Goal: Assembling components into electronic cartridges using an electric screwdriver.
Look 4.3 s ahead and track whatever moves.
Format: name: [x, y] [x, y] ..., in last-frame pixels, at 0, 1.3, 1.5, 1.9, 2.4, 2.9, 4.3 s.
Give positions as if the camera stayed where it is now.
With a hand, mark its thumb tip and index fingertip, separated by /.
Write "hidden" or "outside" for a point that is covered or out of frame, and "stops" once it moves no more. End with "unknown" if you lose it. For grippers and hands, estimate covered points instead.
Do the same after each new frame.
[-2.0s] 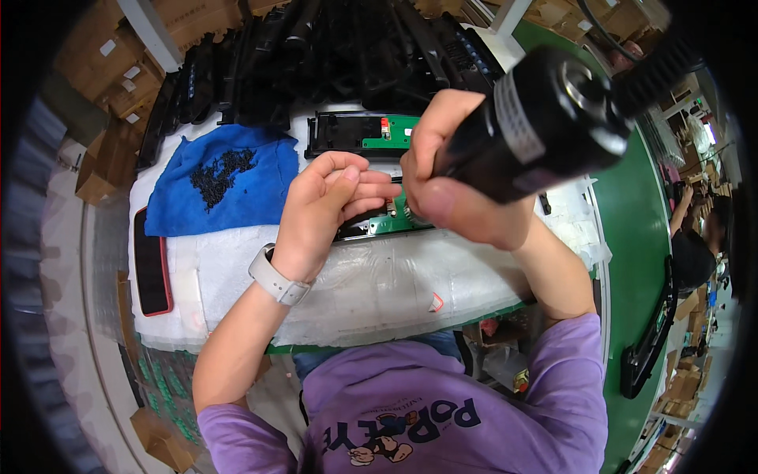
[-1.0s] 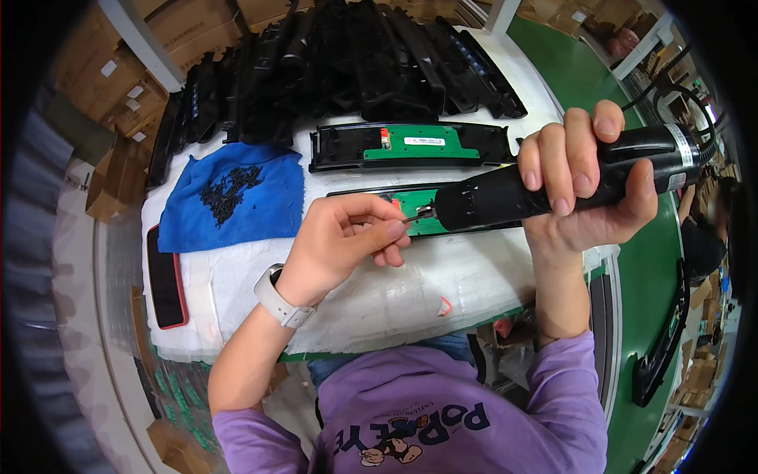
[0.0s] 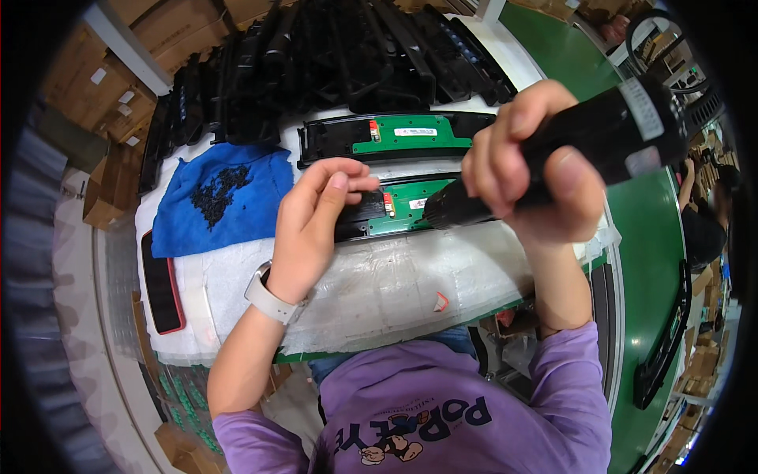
black electric screwdriver: [563, 152] [568, 167] [569, 168] [567, 148] [576, 154] [556, 195] [592, 191]
left hand: [352, 182]/[367, 172] [394, 215]/[393, 216] [397, 218]/[394, 217] [417, 259]/[413, 218] [394, 244]/[400, 210] [402, 240]/[404, 213] [367, 202]/[378, 205]
right hand: [573, 166]/[514, 118] [669, 156]/[614, 102] [661, 159]/[606, 108] [634, 109]/[591, 79] [532, 186]/[518, 154] [520, 231]/[513, 180] [686, 213]/[640, 140]

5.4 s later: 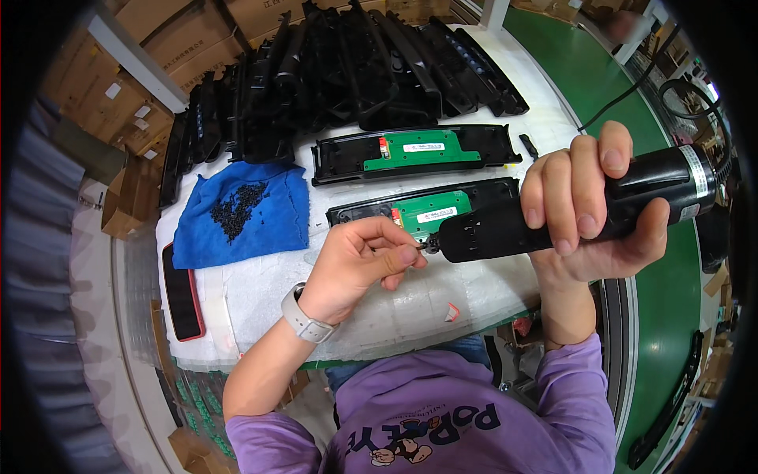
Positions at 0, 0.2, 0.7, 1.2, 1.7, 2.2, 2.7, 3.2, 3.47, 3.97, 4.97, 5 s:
black electric screwdriver: [580, 210] [583, 218] [579, 158] [549, 132] [577, 149] [577, 178] [574, 191] [554, 124] [521, 106] [496, 93] [562, 168] [562, 168]
left hand: [411, 247]/[413, 247] [411, 245]/[413, 247] [364, 201]/[375, 222] [377, 209]/[390, 212] [382, 217]/[386, 225] [413, 258]/[416, 248] [416, 275]/[404, 272] [328, 194]/[350, 188] [334, 195]/[345, 186] [351, 194]/[360, 204] [406, 245]/[398, 243] [407, 246]/[401, 242]
right hand: [669, 217]/[616, 162] [670, 228]/[622, 170] [599, 144]/[552, 113] [495, 157]/[492, 146] [569, 146]/[519, 120] [650, 156]/[596, 124] [629, 198]/[543, 151] [538, 101]/[506, 81] [479, 99]/[475, 118] [437, 116]/[448, 123] [621, 126]/[579, 108] [619, 126]/[577, 108]

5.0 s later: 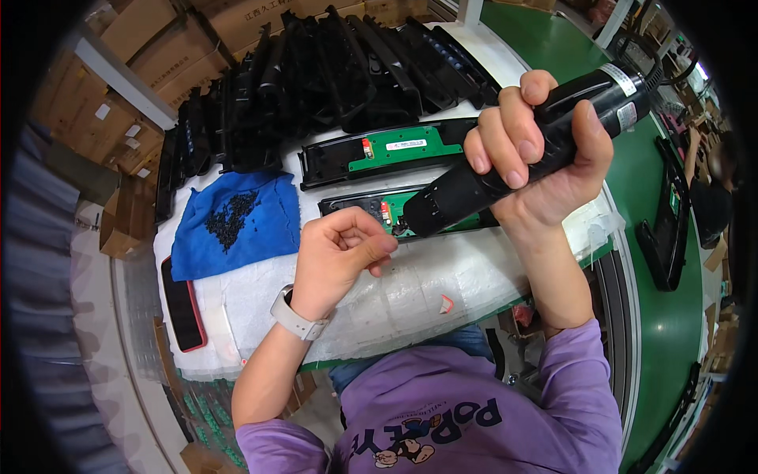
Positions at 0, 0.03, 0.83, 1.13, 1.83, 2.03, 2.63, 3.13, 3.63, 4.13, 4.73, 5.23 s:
black electric screwdriver: [533, 148] [533, 148] [525, 94] [504, 86] [566, 126] [518, 117] [552, 128] [574, 145] [600, 158] [601, 161] [589, 135] [558, 120]
black cartridge with green circuit board: [409, 209] [409, 209] [423, 211] [425, 212] stops
left hand: [393, 240]/[386, 238] [394, 241]/[388, 238] [389, 247]/[384, 216] [390, 245]/[389, 221] [248, 207]/[236, 200] [227, 198]/[221, 196] [234, 194]/[219, 194] [275, 186]/[277, 190] [357, 235]/[354, 233] [355, 238]/[356, 239] [400, 262]/[393, 222] [398, 261]/[394, 227]
right hand: [590, 101]/[543, 87] [587, 101]/[541, 87] [486, 94]/[475, 92] [455, 101]/[463, 114] [557, 138]/[513, 117] [455, 129]/[459, 116] [488, 125]/[488, 129] [539, 117]/[505, 116] [572, 137]/[529, 133] [574, 141]/[528, 133] [569, 145]/[523, 119] [527, 136]/[502, 119]

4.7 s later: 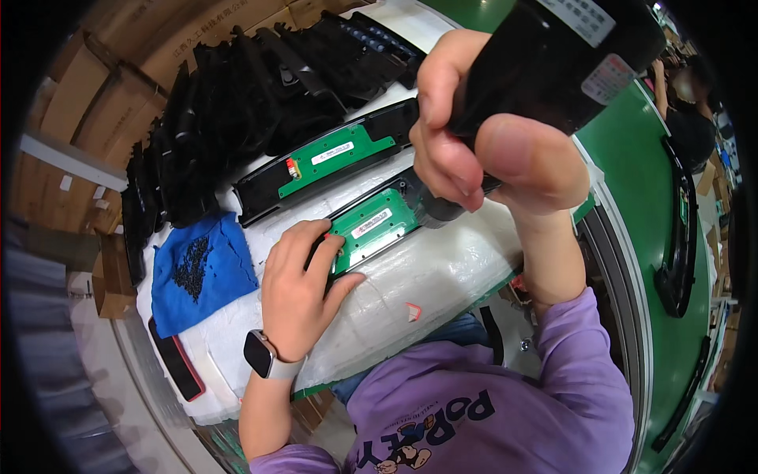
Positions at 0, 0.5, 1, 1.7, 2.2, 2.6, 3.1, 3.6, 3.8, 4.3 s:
black electric screwdriver: [521, 95] [479, 85] [470, 93] [627, 168] [516, 94] [525, 107] [537, 125] stops
black cartridge with green circuit board: [373, 223] [374, 223] [373, 223] [375, 210] [333, 141] [326, 144] [349, 204] [343, 251] [426, 219] [652, 157]
stack of black cartridges with green boards: [328, 160] [328, 160] [328, 160] [328, 160] [328, 160] [328, 160] [275, 177] [298, 231] [376, 182] [641, 160]
left hand: [357, 277]/[337, 240] [355, 276]/[340, 244] [353, 275]/[340, 244] [346, 266]/[325, 263] [305, 189]/[281, 166] [336, 293]/[331, 281] [349, 299]/[345, 291] [354, 307]/[353, 303] [351, 313]/[349, 307] [354, 303]/[354, 299]
right hand: [474, 127]/[423, 100] [429, 123]/[407, 105] [420, 157]/[413, 133] [723, 198]/[707, 169] [506, 127]/[506, 93] [399, 95]/[408, 53] [406, 181]/[353, 112] [430, 227]/[394, 175] [501, 246]/[495, 167] [656, 164]/[670, 161]

